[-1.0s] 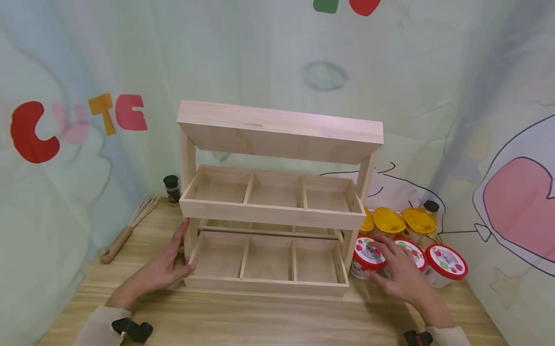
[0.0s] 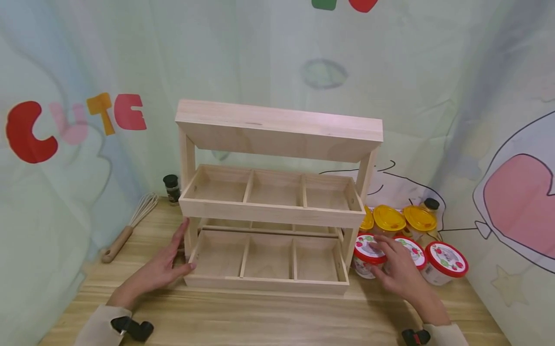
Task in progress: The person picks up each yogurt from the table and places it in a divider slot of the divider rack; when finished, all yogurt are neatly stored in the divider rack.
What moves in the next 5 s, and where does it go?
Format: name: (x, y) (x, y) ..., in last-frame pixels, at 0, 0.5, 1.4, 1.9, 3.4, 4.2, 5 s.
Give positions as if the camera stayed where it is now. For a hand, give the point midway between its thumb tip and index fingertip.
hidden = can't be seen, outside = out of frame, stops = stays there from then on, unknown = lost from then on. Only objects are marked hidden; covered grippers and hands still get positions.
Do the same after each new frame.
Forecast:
white yogurt cup with red lid: (368, 256) (374, 254) (378, 255) (369, 259) (328, 255) (311, 252) (295, 252)
right hand: (358, 257) (362, 257) (366, 260) (357, 262) (319, 257) (302, 255) (288, 254)

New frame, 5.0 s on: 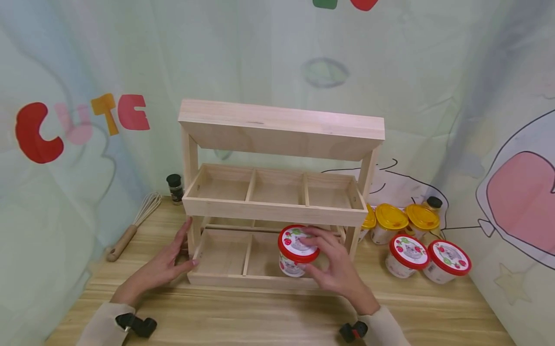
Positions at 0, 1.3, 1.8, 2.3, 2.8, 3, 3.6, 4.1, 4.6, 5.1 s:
white yogurt cup with red lid: (297, 250) (272, 245) (260, 244) (248, 245) (236, 244) (233, 244) (226, 244) (224, 245) stops
right hand: (291, 253) (265, 248) (253, 246) (241, 246) (230, 246) (227, 246) (221, 246) (218, 249) (219, 253) (221, 249)

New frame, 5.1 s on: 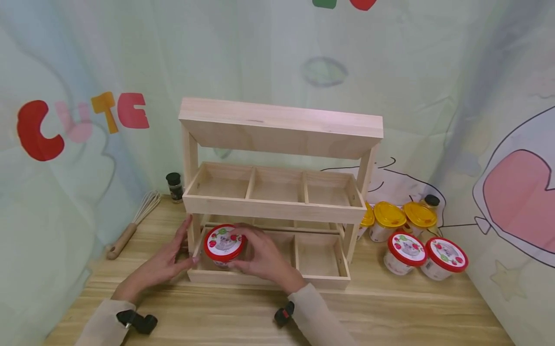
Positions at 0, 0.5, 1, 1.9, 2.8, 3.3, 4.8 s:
right hand: (221, 247) (238, 247) (261, 248) (294, 251) (322, 246) (335, 245) (380, 241)

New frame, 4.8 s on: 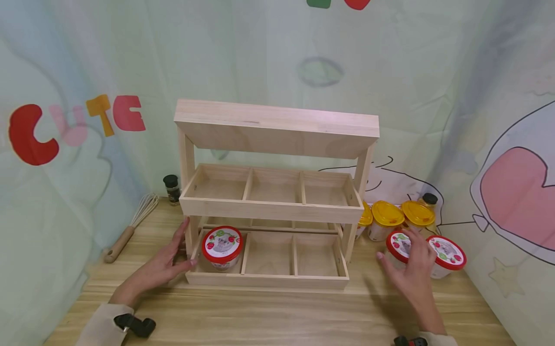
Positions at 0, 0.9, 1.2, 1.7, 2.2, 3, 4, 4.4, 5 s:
white yogurt cup with red lid: (402, 253) (402, 251) (402, 251) (402, 251) (403, 249) (396, 247) (375, 249) (369, 251) (355, 252)
right hand: (378, 241) (381, 246) (381, 248) (384, 248) (386, 246) (378, 244) (360, 247) (355, 248) (341, 251)

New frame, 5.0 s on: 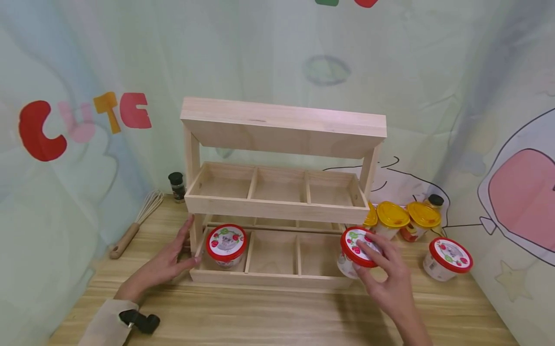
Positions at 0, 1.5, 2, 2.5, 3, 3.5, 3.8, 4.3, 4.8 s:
white yogurt cup with red lid: (360, 253) (321, 245) (306, 244) (295, 244) (285, 243) (280, 244) (277, 246) stops
right hand: (345, 251) (308, 244) (292, 245) (282, 245) (272, 244) (268, 246) (263, 249) (260, 251) (266, 250)

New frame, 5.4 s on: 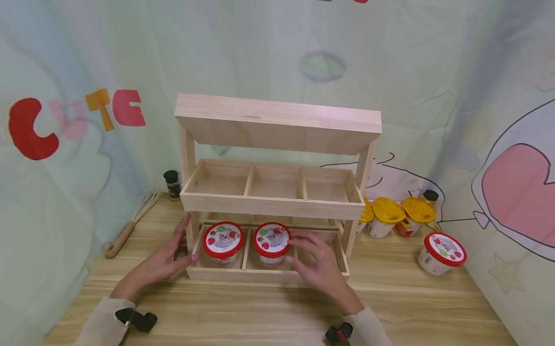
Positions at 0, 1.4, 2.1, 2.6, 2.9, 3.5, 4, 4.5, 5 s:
right hand: (278, 249) (328, 245) (354, 246) (374, 245) (385, 243) (410, 243) (421, 243) (421, 245) (423, 248)

